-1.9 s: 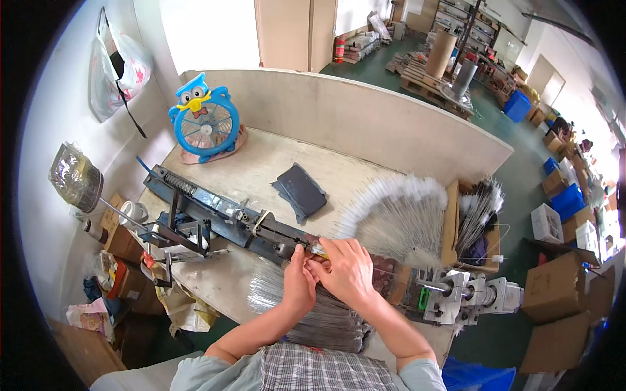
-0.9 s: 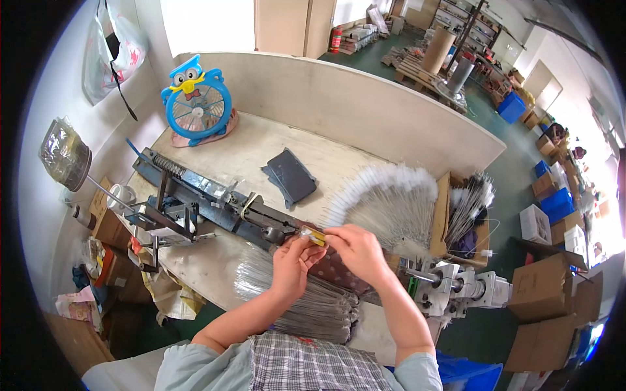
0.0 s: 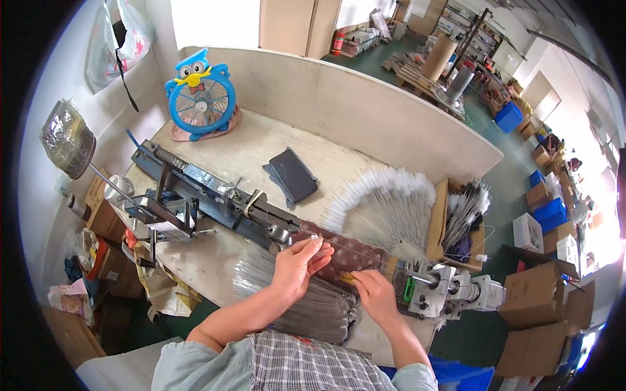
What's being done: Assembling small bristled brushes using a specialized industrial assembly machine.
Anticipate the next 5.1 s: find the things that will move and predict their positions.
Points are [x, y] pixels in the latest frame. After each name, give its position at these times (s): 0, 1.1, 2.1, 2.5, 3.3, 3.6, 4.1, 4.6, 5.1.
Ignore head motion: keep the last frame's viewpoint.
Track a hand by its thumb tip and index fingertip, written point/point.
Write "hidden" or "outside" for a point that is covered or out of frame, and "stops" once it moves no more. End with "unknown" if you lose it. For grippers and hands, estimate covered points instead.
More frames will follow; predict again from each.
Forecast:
small yellow brass bristle tool: [347, 279] [348, 270] [348, 270] [348, 270] hidden hidden hidden [341, 267] [350, 258]
thin wire brush stem: [352, 252] [362, 249] [345, 242] [331, 242] [304, 235] [371, 262] [309, 232] [328, 241] [328, 241]
left hand: [317, 240]/[321, 241] [158, 275]/[153, 266] [153, 252]/[161, 261] [295, 261]/[291, 256] [281, 239]/[301, 253] [273, 236]/[298, 259] [300, 261]/[289, 261] [280, 267]/[272, 260] [196, 238]/[203, 241]
right hand: [356, 281]/[355, 273] [399, 267]/[399, 263] [378, 263]/[378, 257] [364, 258]/[362, 254] [322, 244]/[317, 237] [310, 238]/[310, 237] [325, 239]/[324, 231] [338, 275]/[343, 266] [363, 265]/[360, 253]

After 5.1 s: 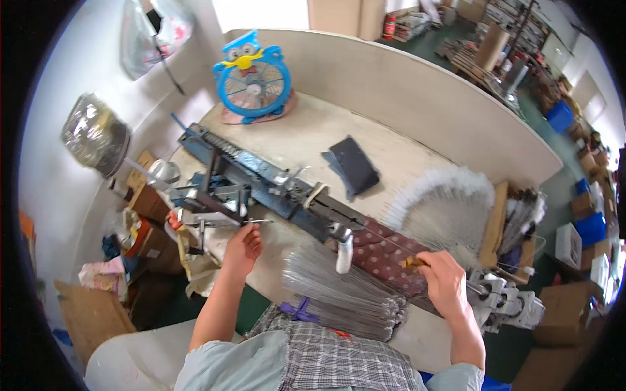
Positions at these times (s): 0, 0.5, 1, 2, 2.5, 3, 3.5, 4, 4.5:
small yellow brass bristle tool: [412, 262] [420, 258] [398, 239] [383, 239] stops
small tuft of white bristles: [251, 223] [369, 254] [372, 231] [375, 232] [379, 234] stops
left hand: [247, 224]/[254, 227] [362, 261]/[364, 266] [365, 238]/[371, 240] [363, 235]/[372, 237] [373, 238]/[374, 237] [364, 236]/[370, 236] [369, 238]/[372, 235] stops
right hand: [421, 269]/[421, 257] [426, 263]/[426, 254] [408, 245]/[411, 239] [381, 244]/[387, 226] [391, 250]/[393, 238] [376, 245]/[381, 228] [384, 248]/[386, 236] stops

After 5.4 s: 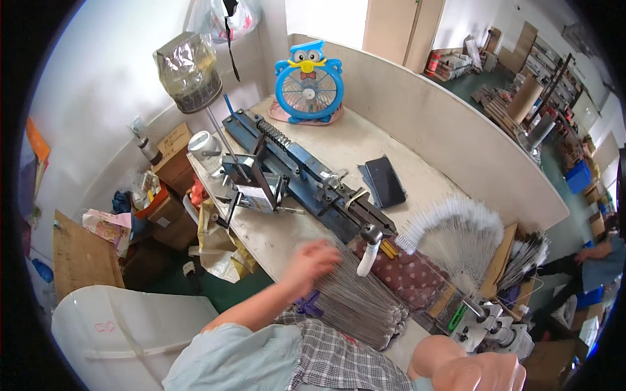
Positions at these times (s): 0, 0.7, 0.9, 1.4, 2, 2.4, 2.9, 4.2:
clear plastic water bottle: [210, 157] [210, 157] [210, 157] [205, 164] [163, 216] [224, 293] [292, 375] outside
white bottle lid with gray loop: [202, 145] [202, 145] [202, 145] [201, 152] [161, 204] [217, 297] outside outside
left hand: [328, 248]/[331, 245] [249, 224]/[248, 223] [231, 217]/[224, 206] [216, 166]/[193, 157] [192, 211]/[187, 181] [241, 283]/[250, 237] [292, 359]/[346, 331] outside

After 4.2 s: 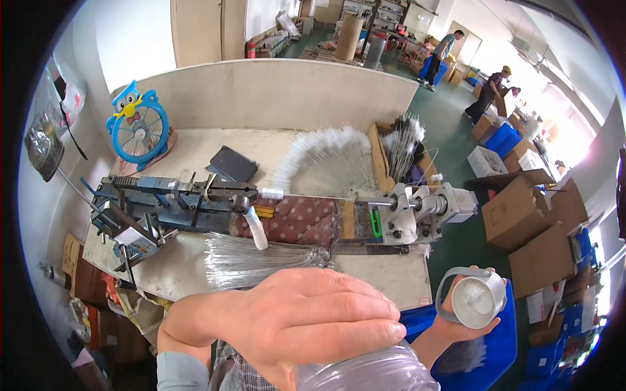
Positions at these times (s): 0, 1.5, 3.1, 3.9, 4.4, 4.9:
clear plastic water bottle: [367, 373] [173, 325] [121, 339] [91, 315] [82, 306] [90, 253]
white bottle lid with gray loop: [473, 298] [433, 282] [53, 297] [61, 309] [57, 288] [74, 237]
left hand: [371, 361]/[399, 327] [259, 306]/[258, 289] [184, 331]/[163, 284] [156, 316]/[131, 285] [102, 309]/[80, 303] [97, 248]/[81, 249]
right hand: [501, 322]/[504, 278] [472, 310]/[466, 251] [159, 363]/[132, 337] [131, 370]/[105, 338] [107, 278]/[80, 229] [68, 239]/[90, 234]

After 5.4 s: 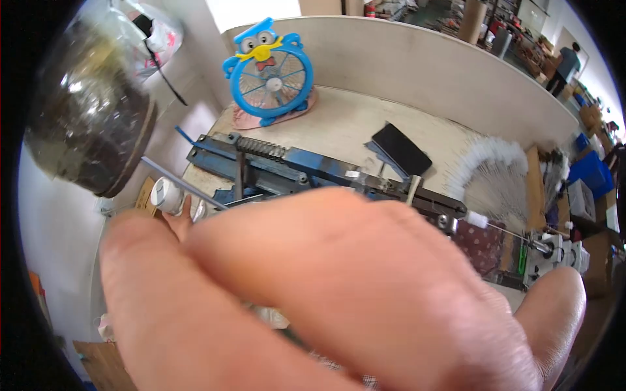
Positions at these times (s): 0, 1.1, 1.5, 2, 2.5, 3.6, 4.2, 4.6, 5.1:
clear plastic water bottle: [184, 203] [177, 206] [208, 165] [290, 84] [332, 106] [248, 119] [259, 116] [262, 120] [279, 118]
white bottle lid with gray loop: [167, 195] [167, 198] [200, 147] [280, 62] [330, 88] [245, 98] [255, 97] [256, 103] [278, 103]
left hand: [208, 208]/[190, 205] [187, 200]/[172, 200] [166, 159]/[154, 149] [294, 97]/[286, 78] [332, 123]/[328, 98] [244, 138]/[250, 114] [253, 135]/[256, 106] [255, 143]/[261, 114] [269, 141]/[280, 117]
right hand: [255, 302]/[260, 242] [460, 309]/[448, 285] [455, 303]/[448, 288] [444, 293]/[438, 277] [445, 289]/[439, 274] [414, 290]/[408, 276] [408, 290]/[403, 277] stops

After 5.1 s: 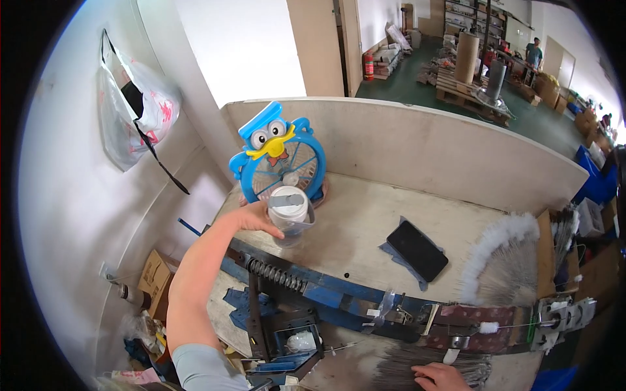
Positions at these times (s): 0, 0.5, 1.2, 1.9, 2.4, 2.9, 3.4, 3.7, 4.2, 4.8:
clear plastic water bottle: [290, 224] [294, 228] [299, 226] stops
white-handled clamp lever: [451, 356] [451, 356] [451, 356] [450, 352] [434, 351] stops
thin wire brush stem: [511, 326] [511, 326] [511, 326] [511, 326] [511, 326] [487, 338] [473, 352] [476, 352] hidden hidden
thin wire brush stem: hidden hidden hidden hidden hidden hidden hidden hidden [526, 313] [515, 326]
small tuft of white bristles: [489, 327] [489, 327] [489, 327] [489, 327] [489, 327] [468, 350] hidden hidden hidden hidden
left hand: [280, 240]/[290, 209] [280, 245]/[294, 221] [289, 240]/[286, 228] [190, 347]/[185, 338] [390, 382]/[391, 377] [449, 369]/[447, 363] [445, 370]/[448, 366] [462, 368]/[467, 363] [519, 341]/[517, 333] [507, 327]/[509, 324]
right hand: [420, 379]/[416, 369] [420, 378]/[417, 368] [418, 382]/[414, 372] [447, 360]/[447, 350] [493, 363]/[496, 349] [503, 335]/[503, 324] [489, 352]/[490, 349] [490, 355]/[490, 351] [546, 307]/[544, 299] [531, 327]/[529, 321]

